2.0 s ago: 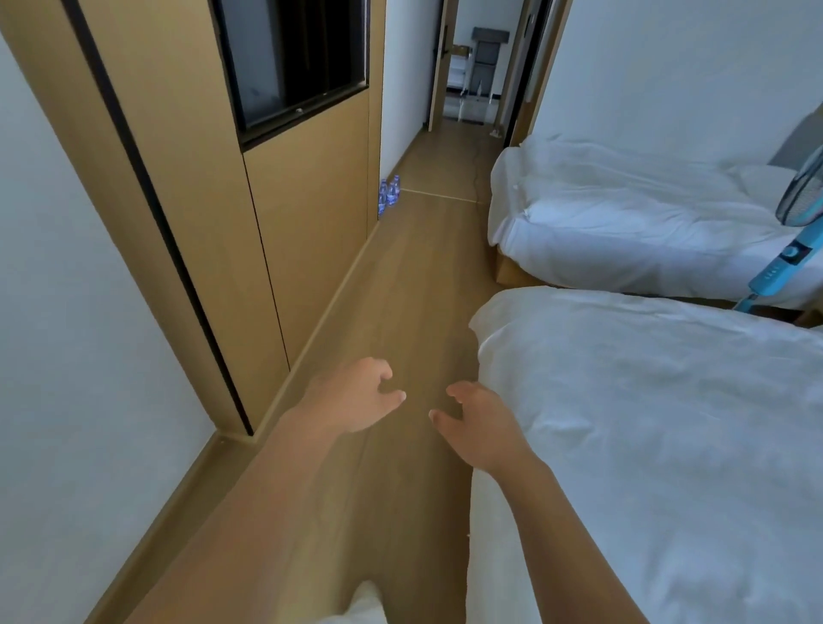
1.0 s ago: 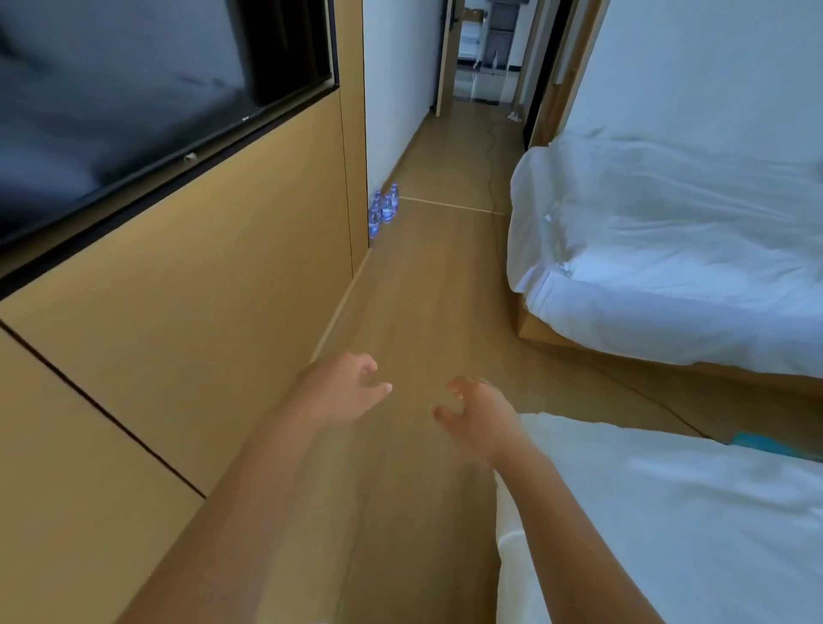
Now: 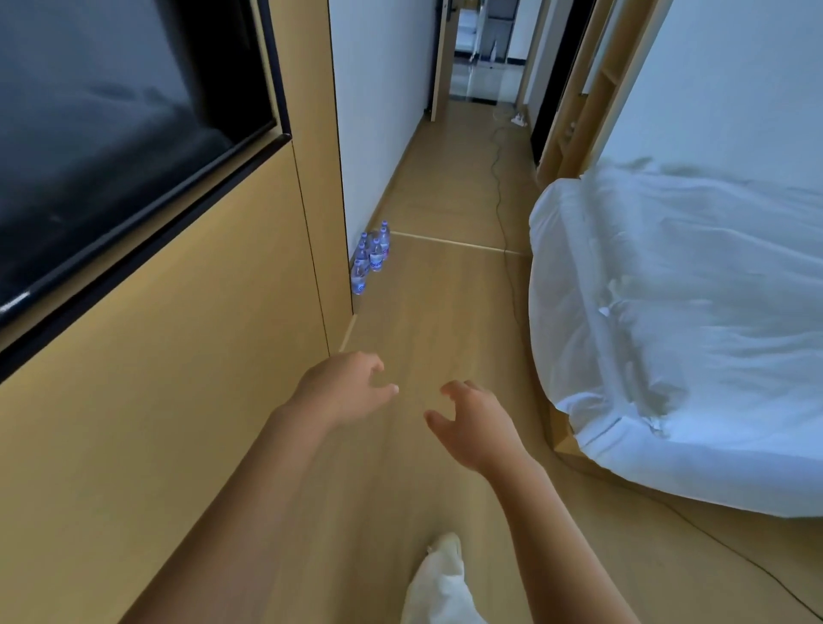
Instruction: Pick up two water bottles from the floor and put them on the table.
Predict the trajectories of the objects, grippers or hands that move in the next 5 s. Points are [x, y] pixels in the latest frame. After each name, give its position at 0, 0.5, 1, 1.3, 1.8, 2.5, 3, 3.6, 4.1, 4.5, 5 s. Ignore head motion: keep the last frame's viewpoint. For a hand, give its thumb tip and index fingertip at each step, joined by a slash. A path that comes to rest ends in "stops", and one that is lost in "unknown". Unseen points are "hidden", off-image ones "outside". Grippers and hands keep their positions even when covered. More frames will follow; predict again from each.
clear water bottle with purple cap: [359, 279] [359, 279] [359, 279] [359, 279] [359, 279] [359, 279] [359, 279] [365, 272] [393, 225] [404, 180] [443, 176]
clear water bottle with purple cap: [375, 255] [375, 255] [375, 255] [375, 255] [375, 255] [375, 255] [375, 255] [382, 251] [399, 209] [405, 161] [423, 160]
left hand: [398, 382]/[381, 364] [442, 240]/[426, 238] [428, 179]/[418, 185] [423, 158]/[414, 165] [412, 150]/[406, 156] [386, 210]/[377, 219] [372, 265]/[359, 278] [370, 260]/[362, 268] [398, 213]/[388, 219] [410, 166]/[396, 167] [445, 151]/[436, 162]
right hand: [426, 404]/[440, 383] [463, 250]/[467, 245] [441, 185]/[444, 185] [437, 164]/[439, 165] [419, 154]/[419, 158] [396, 203]/[396, 205] [382, 250]/[385, 247] [381, 252]/[379, 248] [401, 212]/[397, 203] [409, 162]/[400, 158] [431, 155]/[422, 157]

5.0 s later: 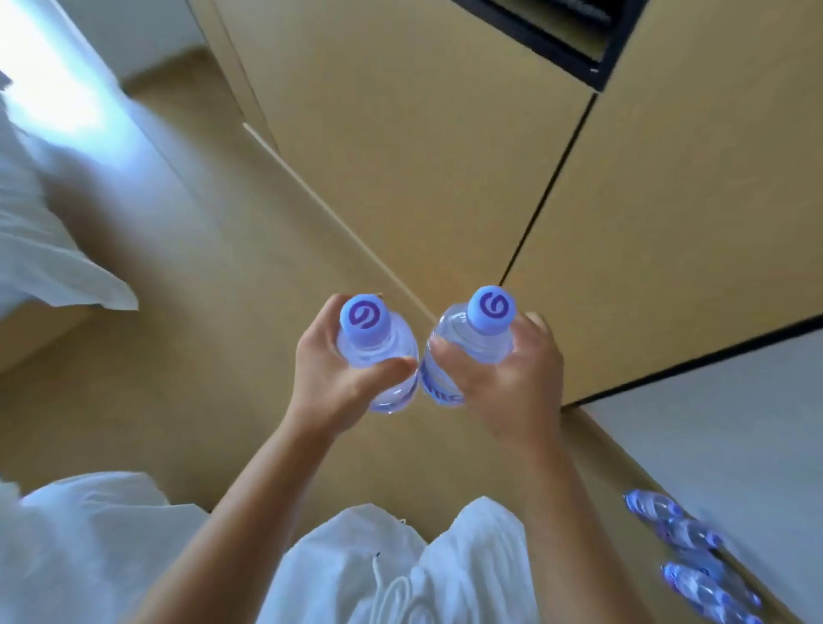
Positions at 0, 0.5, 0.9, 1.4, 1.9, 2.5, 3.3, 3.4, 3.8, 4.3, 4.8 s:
clear water bottle with purple cap: [379, 354] [135, 126] [21, 35] outside outside outside outside outside outside outside outside
clear water bottle with purple cap: [465, 347] [215, 103] [106, 15] outside outside outside outside outside outside outside outside
left hand: [410, 365]/[387, 318] [149, 95]/[136, 96] outside/[5, 9] outside outside outside outside outside outside outside outside
right hand: [435, 336]/[473, 345] [194, 111]/[214, 89] [82, 16]/[94, 7] outside outside outside outside outside outside outside outside

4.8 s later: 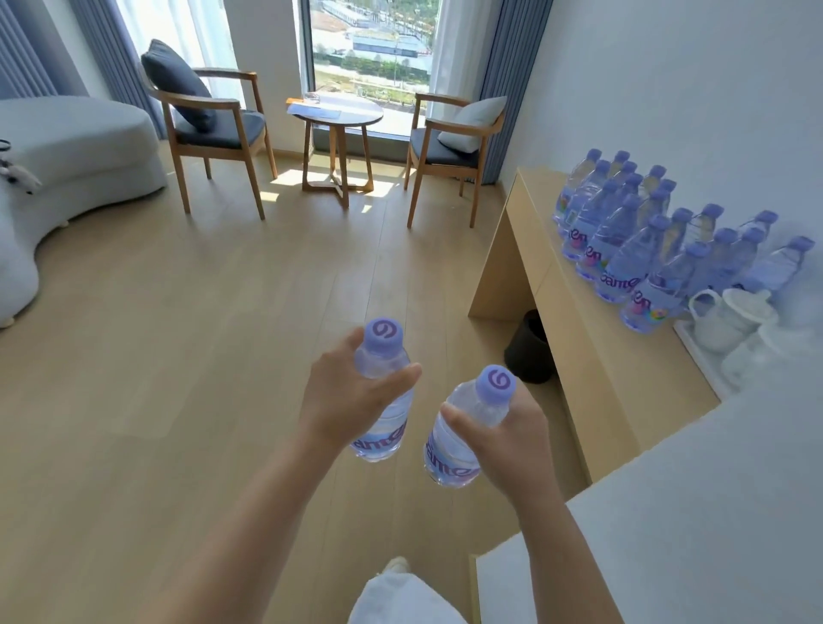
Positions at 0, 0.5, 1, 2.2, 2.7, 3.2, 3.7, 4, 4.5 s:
clear water bottle with purple cap: [382, 391] [439, 225] [470, 148] [651, 119] [677, 196] [676, 194] [676, 194] [676, 194] hidden
clear water bottle with purple cap: [467, 427] [490, 250] [501, 165] [669, 91] [683, 156] [680, 169] [667, 153] [658, 141] hidden
left hand: [419, 367]/[398, 354] [460, 198]/[449, 200] [488, 134]/[483, 130] [670, 103]/[671, 111] [696, 192]/[697, 192] [681, 189]/[690, 194] [685, 154]/[698, 160] [625, 191]/[633, 193] [465, 298]/[473, 304]
right hand: [441, 405]/[466, 391] [475, 245]/[488, 242] [497, 165]/[508, 165] [677, 104]/[688, 110] [685, 194]/[692, 185] [697, 200]/[708, 204] [675, 175]/[686, 185] [617, 195]/[634, 211] [456, 299]/[445, 326]

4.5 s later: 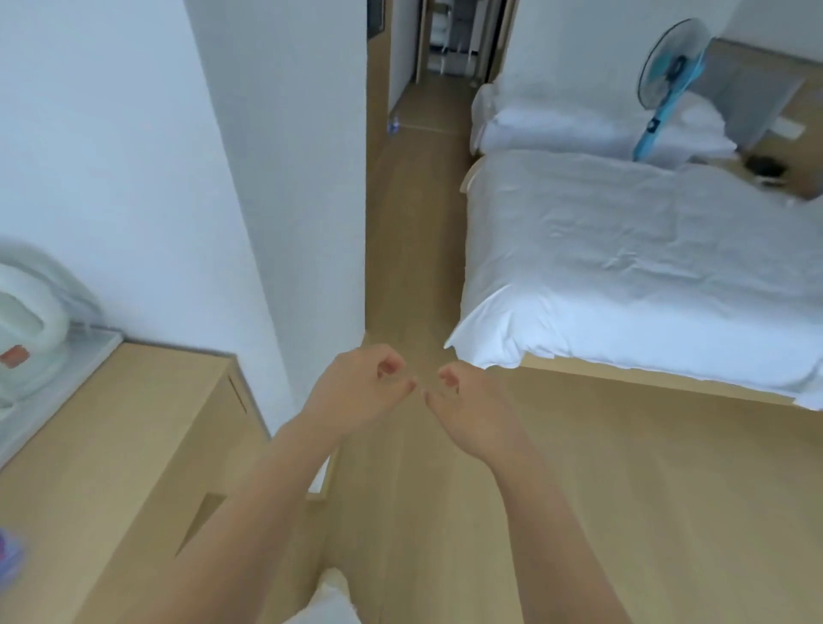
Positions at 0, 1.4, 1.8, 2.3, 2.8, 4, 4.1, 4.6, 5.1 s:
left hand: [415, 374]/[407, 368] [467, 130]/[460, 132] [451, 111]/[445, 114] [439, 97]/[434, 101] [441, 74]/[436, 77] [427, 49]/[425, 51] [427, 48]/[425, 49] [423, 45]/[420, 47] [421, 43]/[419, 45]
right hand: [423, 383]/[433, 369] [478, 140]/[480, 142] [460, 123]/[463, 126] [448, 109]/[451, 112] [454, 81]/[456, 84] [434, 53]/[435, 56] [434, 50]/[435, 53] [429, 47]/[430, 50] [427, 45]/[428, 48]

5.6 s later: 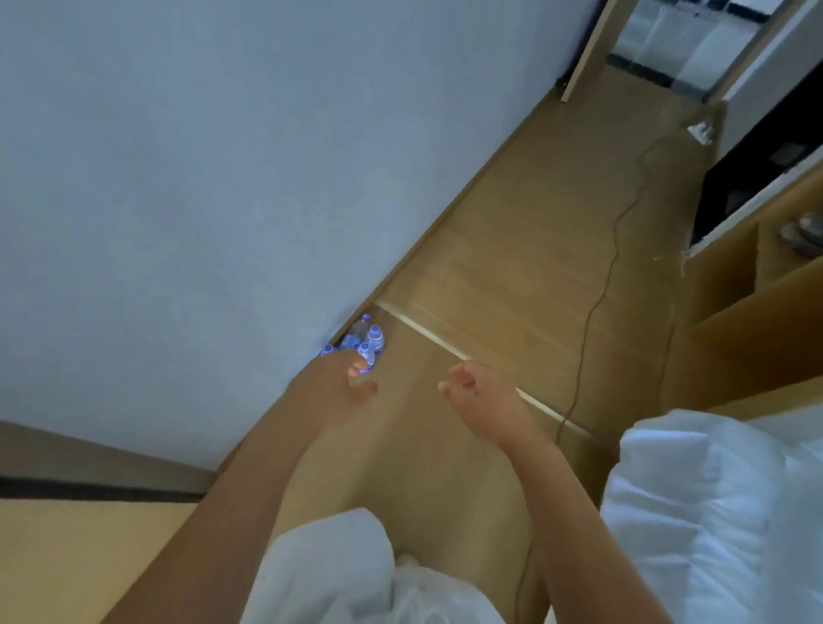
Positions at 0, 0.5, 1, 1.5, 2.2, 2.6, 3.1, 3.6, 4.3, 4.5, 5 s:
clear water bottle with purple cap: [365, 356] [365, 356] [365, 356] [366, 358] [364, 347] [364, 311] [305, 465] outside hidden hidden hidden
clear water bottle with purple cap: [374, 338] [374, 338] [374, 338] [375, 337] [380, 329] [385, 284] [323, 379] outside hidden hidden hidden
left hand: [367, 380]/[361, 386] [379, 311]/[362, 306] [383, 345]/[357, 349] [379, 355]/[350, 354] [375, 338]/[355, 338] [381, 297]/[359, 294] [331, 427]/[289, 468] outside unknown
right hand: [442, 382]/[448, 381] [407, 298]/[409, 296] [388, 328]/[390, 323] [376, 348]/[372, 335] [379, 337]/[375, 325] [384, 298]/[376, 279] [319, 403]/[296, 372] outside unknown

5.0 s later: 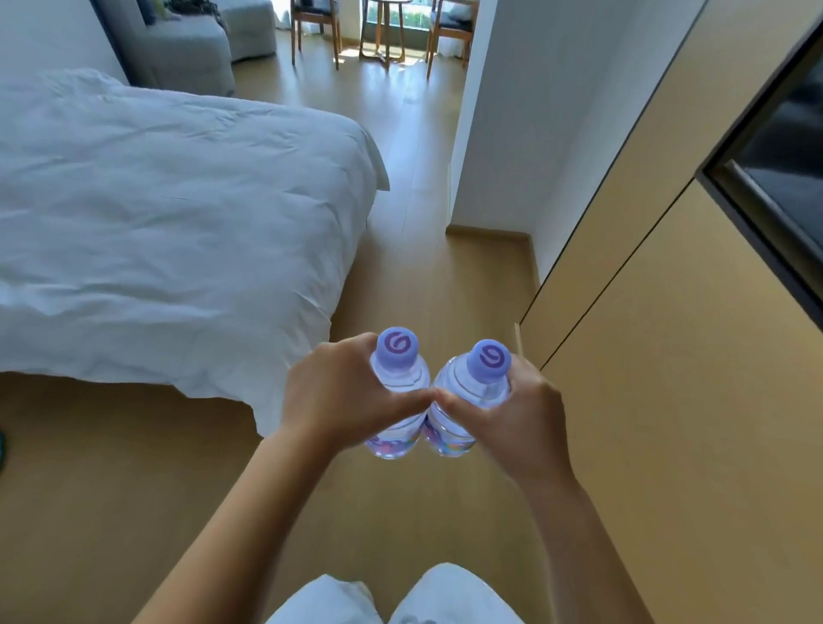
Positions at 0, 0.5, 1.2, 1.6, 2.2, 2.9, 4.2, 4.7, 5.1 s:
clear water bottle with purple cap: [397, 392] [433, 186] [428, 80] [420, 34] [430, 4] outside outside outside outside
clear water bottle with purple cap: [465, 398] [470, 196] [453, 97] [442, 55] [447, 21] outside outside outside outside
left hand: [444, 392]/[395, 373] [453, 191]/[428, 193] [441, 85]/[423, 94] [433, 44]/[418, 45] [439, 12]/[428, 15] outside outside outside outside
right hand: [434, 393]/[465, 372] [452, 191]/[471, 179] [441, 87]/[452, 88] [433, 47]/[441, 45] [440, 17]/[446, 13] outside outside outside outside

